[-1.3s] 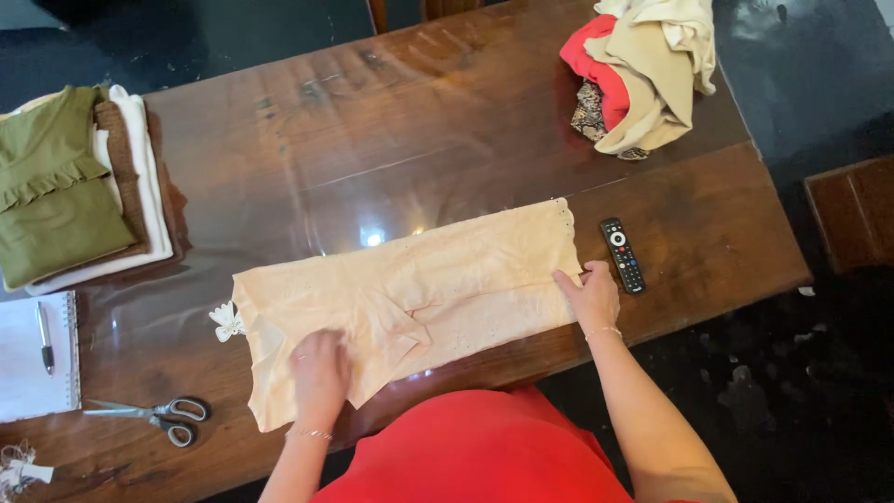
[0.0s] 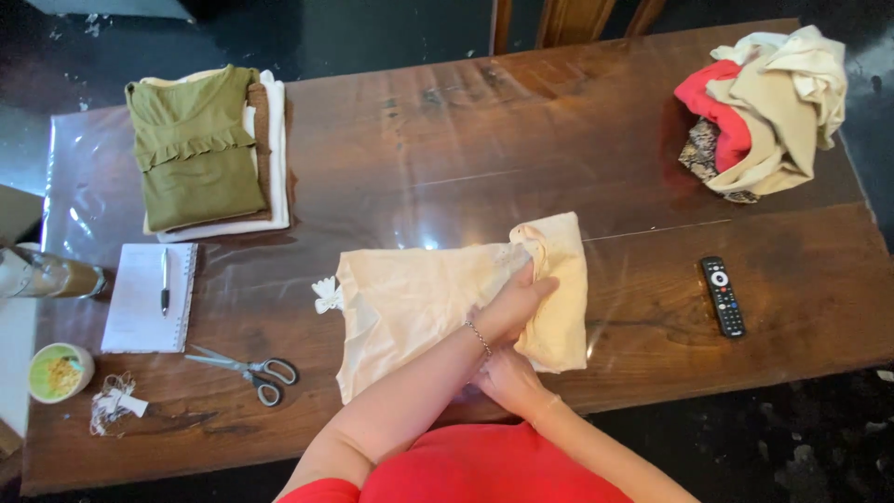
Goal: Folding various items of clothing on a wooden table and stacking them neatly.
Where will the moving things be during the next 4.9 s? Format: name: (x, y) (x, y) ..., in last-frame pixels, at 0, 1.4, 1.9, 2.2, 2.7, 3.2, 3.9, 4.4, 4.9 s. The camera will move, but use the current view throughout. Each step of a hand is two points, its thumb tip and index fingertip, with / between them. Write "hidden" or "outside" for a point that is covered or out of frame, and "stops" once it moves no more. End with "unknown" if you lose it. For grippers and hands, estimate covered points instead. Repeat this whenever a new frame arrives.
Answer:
peach shirt with tag: (461, 307) (431, 314) (423, 320) (422, 312) (420, 315) (428, 318) (413, 309) (459, 350) (474, 310)
left hand: (556, 281)/(559, 257) (364, 325)/(348, 298) (424, 322)/(423, 286) (403, 317)/(368, 279) (391, 292)/(381, 265) (368, 261)/(360, 250) (329, 229)/(343, 226) (347, 338)/(348, 337) (398, 242)/(396, 251)
right hand: (458, 364)/(473, 312) (472, 405)/(486, 370) (428, 337)/(443, 292) (447, 337)/(467, 293) (443, 282)/(479, 245) (363, 391)/(358, 380) (475, 329)/(480, 322) (560, 314)/(563, 308) (519, 230)/(514, 218)

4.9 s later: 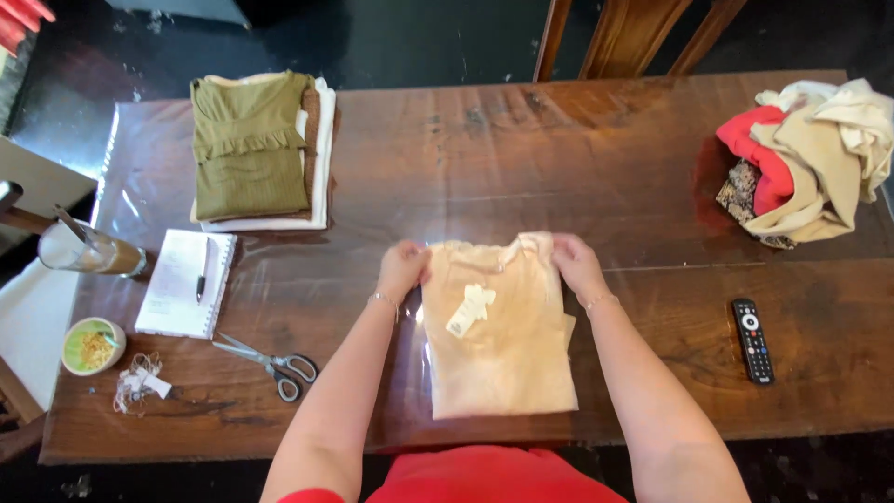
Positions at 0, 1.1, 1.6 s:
left hand: (430, 253)/(426, 262) (439, 357)/(426, 344) (443, 356)/(426, 348)
right hand: (551, 254)/(546, 241) (570, 319)/(570, 316) (559, 318)/(577, 309)

